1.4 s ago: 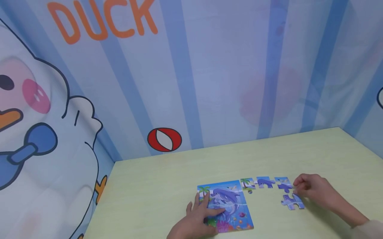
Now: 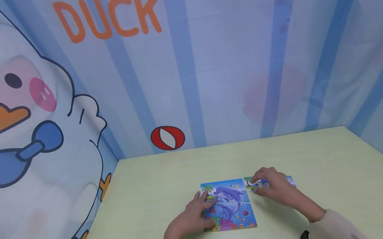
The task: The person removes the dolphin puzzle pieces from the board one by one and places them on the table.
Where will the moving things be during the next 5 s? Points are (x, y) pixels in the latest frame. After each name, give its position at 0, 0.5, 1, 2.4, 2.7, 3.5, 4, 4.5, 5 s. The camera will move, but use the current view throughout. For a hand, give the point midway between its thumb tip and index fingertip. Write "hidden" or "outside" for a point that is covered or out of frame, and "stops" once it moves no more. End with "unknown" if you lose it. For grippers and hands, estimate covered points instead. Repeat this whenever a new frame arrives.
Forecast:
puzzle piece with purple dolphin body: (229, 202) (229, 202) (229, 202) (225, 203) (229, 199) (251, 197) (263, 199) (274, 203) (274, 203)
right hand: (246, 183) (235, 193) (227, 200) (228, 199) (235, 197) (251, 194) (264, 196) (273, 199) (267, 196)

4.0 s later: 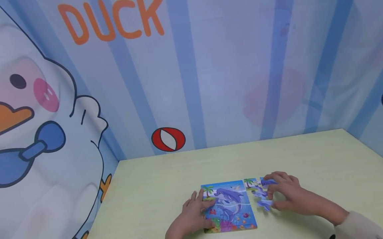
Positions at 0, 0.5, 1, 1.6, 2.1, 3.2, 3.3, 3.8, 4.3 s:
puzzle piece with purple dolphin body: (263, 200) (274, 204) (273, 204) hidden hidden hidden hidden hidden hidden
right hand: (264, 196) (272, 200) (267, 197) (241, 192) (226, 192) (217, 199) (218, 199) (218, 198) (227, 195)

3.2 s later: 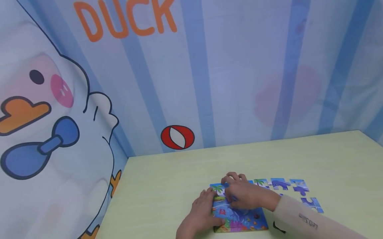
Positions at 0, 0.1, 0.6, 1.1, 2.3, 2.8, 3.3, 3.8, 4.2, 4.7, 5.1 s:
puzzle edge piece with island shore and water: (220, 202) (220, 202) (220, 202) (226, 201) (267, 203) (269, 205) stops
right hand: (227, 199) (227, 198) (227, 197) (237, 195) (269, 197) (270, 197) (270, 197) (268, 198) (258, 199) (245, 208) (247, 213)

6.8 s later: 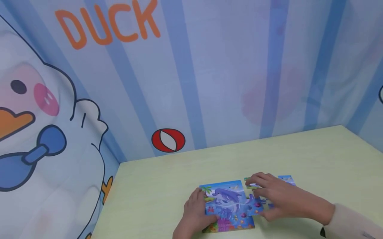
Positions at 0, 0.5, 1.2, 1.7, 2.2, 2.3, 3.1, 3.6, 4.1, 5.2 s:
blue puzzle corner piece with red fish: (256, 206) (271, 208) (295, 212) (311, 219) stops
right hand: (252, 201) (264, 203) (283, 211) (299, 218) (300, 216) (298, 212) (282, 199) (272, 198) (268, 192) (232, 189)

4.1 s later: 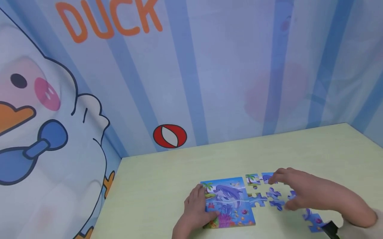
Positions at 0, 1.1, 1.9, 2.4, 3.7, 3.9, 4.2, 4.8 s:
puzzle edge piece with pink coral: (226, 219) (226, 219) (226, 219) (226, 219) (226, 212) (225, 208) (228, 211) (230, 214)
right hand: (270, 190) (233, 187) (231, 205) (230, 206) (232, 205) (231, 202) (231, 204) (237, 208)

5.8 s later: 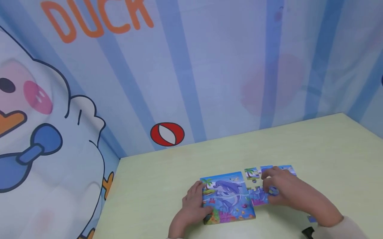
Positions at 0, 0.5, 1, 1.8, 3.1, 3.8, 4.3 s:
puzzle edge piece with pink coral: (259, 197) (273, 203) (283, 211) stops
right hand: (261, 191) (274, 197) (283, 205) (279, 190) (254, 168) (226, 178) (214, 198)

